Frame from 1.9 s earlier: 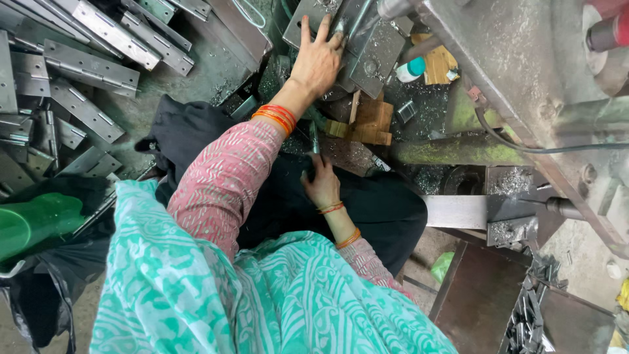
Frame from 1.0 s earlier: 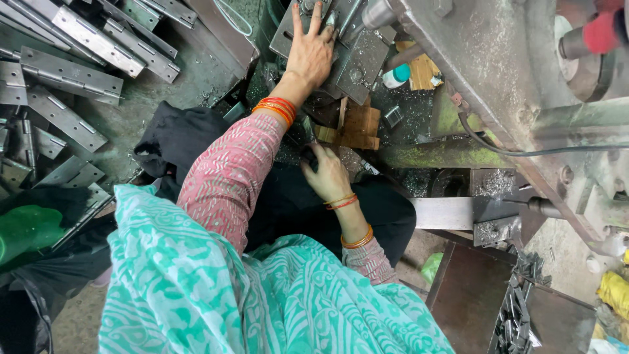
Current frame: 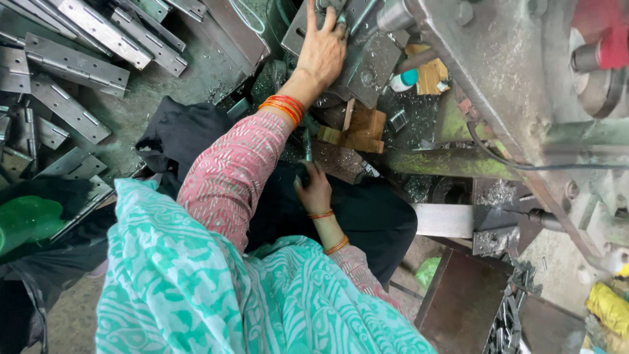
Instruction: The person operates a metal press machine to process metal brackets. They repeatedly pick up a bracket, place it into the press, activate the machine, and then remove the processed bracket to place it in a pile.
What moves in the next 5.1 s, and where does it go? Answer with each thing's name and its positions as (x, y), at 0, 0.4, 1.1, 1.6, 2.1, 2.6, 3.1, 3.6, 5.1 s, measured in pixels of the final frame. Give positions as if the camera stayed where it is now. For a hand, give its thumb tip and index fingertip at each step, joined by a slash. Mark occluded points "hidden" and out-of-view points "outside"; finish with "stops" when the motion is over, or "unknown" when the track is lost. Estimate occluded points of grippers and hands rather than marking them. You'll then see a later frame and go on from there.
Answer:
bent metal lever with black knob: (307, 148) (316, 130) (326, 124) (330, 126) (330, 126) (321, 129) (318, 125) (311, 143) (311, 141)
steel hinge with holes: (358, 22) (358, 14) (347, 53) (371, 81) (347, 68) (347, 52) (348, 39) (353, 33) (360, 15)
left hand: (341, 46)/(342, 28) (337, 47)/(336, 34) (322, 90)/(327, 73) (351, 66)/(359, 53) (329, 75)/(335, 45) (327, 77)/(339, 53) (330, 68)/(328, 60) (331, 62)/(335, 43) (338, 55)/(346, 27)
right hand: (296, 177)/(304, 157) (311, 161)/(316, 144) (319, 151)/(327, 133) (375, 108)/(385, 95) (339, 106)/(345, 84) (313, 169)/(323, 144) (312, 164)/(317, 143) (299, 176)/(305, 157) (301, 170)/(304, 152)

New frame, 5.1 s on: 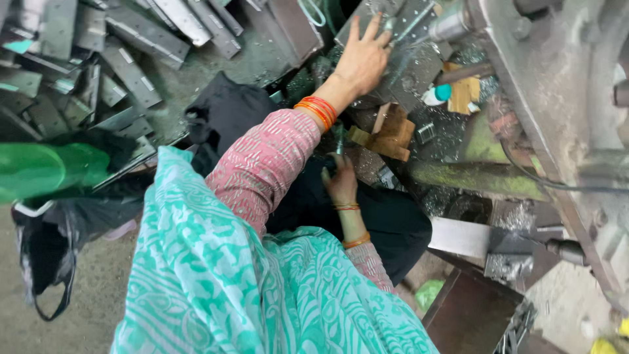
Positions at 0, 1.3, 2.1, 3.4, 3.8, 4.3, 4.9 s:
bent metal lever with black knob: (339, 143) (343, 121) (354, 124) (344, 127) (341, 134) (336, 143) (339, 129)
steel hinge with holes: hidden (216, 41) (379, 55) (385, 48) (388, 42) (390, 43) (392, 37)
left hand: (380, 64)/(392, 39) (203, 49)/(222, 26) (346, 90)/(370, 76) (362, 71)/(365, 63) (366, 66)/(367, 57) (369, 72)/(368, 64) (372, 62)/(372, 56)
right hand: (324, 169)/(330, 152) (342, 150)/(347, 138) (346, 150)/(354, 137) (337, 157)/(346, 142) (330, 163)/(336, 146) (319, 170)/(330, 151) (331, 162)/(340, 145)

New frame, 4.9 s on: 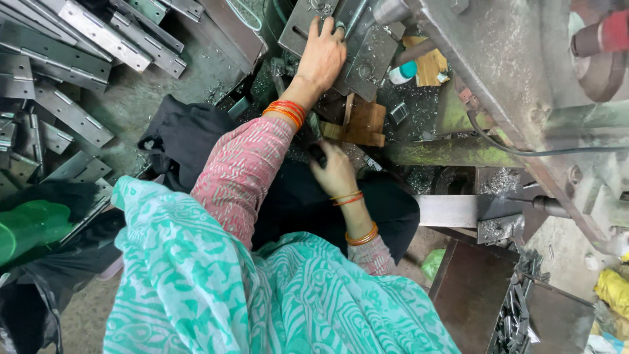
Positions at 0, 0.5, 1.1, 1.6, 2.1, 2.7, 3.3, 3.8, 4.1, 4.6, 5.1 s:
bent metal lever with black knob: (314, 127) (317, 125) (311, 141) (317, 125) (317, 123) (321, 128) (321, 128) (323, 116) (322, 116) (321, 119) (317, 131)
steel hinge with holes: (352, 24) (359, 19) (362, 12) (340, 47) (340, 54) (387, 89) (342, 63) (346, 43) (341, 44) (345, 46) (346, 40)
left hand: (337, 53)/(335, 47) (336, 54)/(340, 34) (344, 38)/(346, 16) (325, 90)/(319, 85) (327, 84)/(330, 73) (373, 68)/(372, 56) (325, 86)/(327, 69) (328, 68)/(327, 58) (327, 78)/(323, 64) (328, 74)/(333, 56) (328, 72)/(335, 51)
right hand: (312, 162)/(319, 143) (312, 160)/(318, 141) (300, 172)/(307, 152) (312, 155)/(316, 139) (317, 144)/(329, 121) (394, 108)/(403, 104) (335, 111)/(344, 84) (316, 157)/(326, 129) (316, 155)/(322, 131) (317, 155)/(321, 130) (308, 165)/(313, 146)

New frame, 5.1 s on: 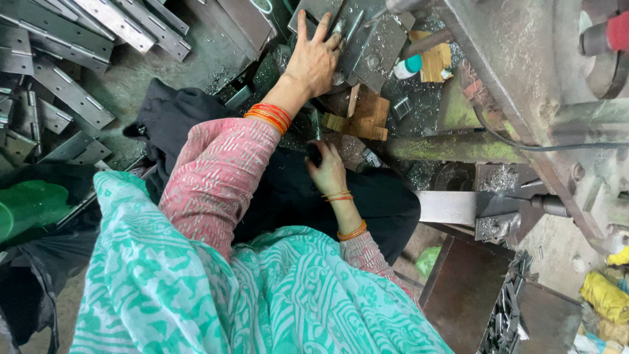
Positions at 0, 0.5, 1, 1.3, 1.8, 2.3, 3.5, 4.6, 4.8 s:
bent metal lever with black knob: (316, 127) (318, 122) (319, 123) (312, 137) (316, 119) (314, 130) (294, 114) (299, 112) (304, 109)
steel hinge with holes: (349, 35) (353, 35) (352, 36) (355, 24) (356, 17) (358, 20) hidden hidden hidden
left hand: (329, 67)/(337, 46) (330, 68)/(332, 53) (334, 65)/(334, 52) (335, 56)/(336, 45) (339, 44)/(338, 36) (339, 54)/(339, 40) (140, 89)/(113, 58) (143, 137)/(135, 114) (139, 136)/(125, 106)
right hand: (307, 160)/(312, 142) (312, 158)/(317, 139) (314, 156)/(318, 138) (301, 167)/(307, 148) (313, 150)/(321, 135) (306, 160)/(312, 141) (297, 147)/(301, 131) (300, 147)/(304, 132) (304, 143)/(308, 128)

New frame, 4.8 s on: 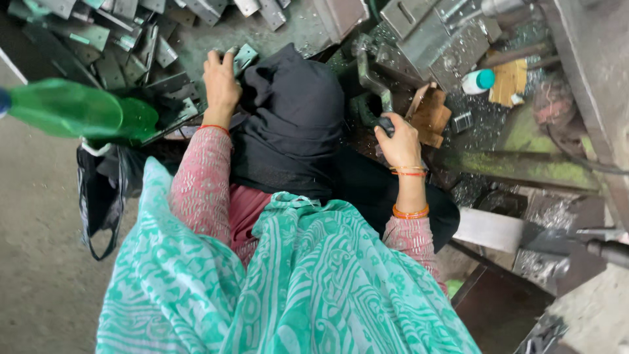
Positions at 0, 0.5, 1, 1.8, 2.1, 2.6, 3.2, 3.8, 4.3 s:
bent metal lever with black knob: (384, 98) (419, 90) (421, 107) (397, 119) (402, 116) (396, 119) (392, 117) (396, 115) (407, 104)
steel hinge with holes: (239, 61) (254, 40) (450, 43) (461, 35) (458, 43) (471, 28) (476, 21) (483, 15) (471, 19)
left hand: (231, 80)/(232, 50) (252, 53)/(247, 22) (428, 66)/(447, 34) (429, 63)/(450, 49) (435, 57)/(442, 41) (444, 47)/(447, 34) (452, 42)/(461, 28) (460, 34)/(467, 18) (445, 45)/(449, 33)
right hand: (377, 127)/(384, 115) (395, 122)/(404, 110) (395, 135)/(405, 123) (371, 147)/(384, 132) (379, 144)/(391, 128) (367, 147)/(379, 132) (367, 145)/(380, 130) (372, 144)/(384, 129) (388, 138)/(398, 123)

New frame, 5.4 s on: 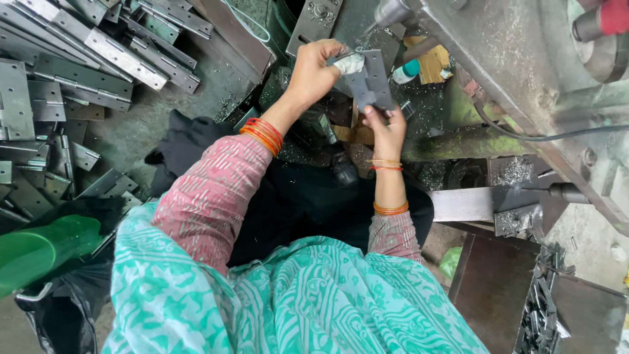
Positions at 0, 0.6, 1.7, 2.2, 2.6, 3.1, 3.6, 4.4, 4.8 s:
bent metal lever with black knob: (325, 129) (325, 129) (313, 142) (310, 148) (314, 136) (322, 139) (318, 146) (288, 132) (288, 130)
steel hinge with holes: (368, 81) (342, 67) (335, 47) (338, 36) (342, 37) (350, 30) (352, 23) (109, 66) hidden
left hand: (350, 65)/(349, 52) (327, 88)/(323, 72) (323, 78)/(326, 61) (326, 67)/(324, 56) (327, 63)/(327, 53) (332, 64)/(338, 44) (334, 55)/(336, 35) (136, 86)/(126, 61) (130, 92)/(139, 69)
right hand: (370, 106)/(379, 95) (333, 106)/(336, 86) (305, 179)/(310, 158) (301, 181)/(304, 160) (315, 168)/(321, 150) (313, 175)/(320, 153) (310, 179)/(318, 159) (293, 160)/(297, 146) (295, 159)/(299, 146)

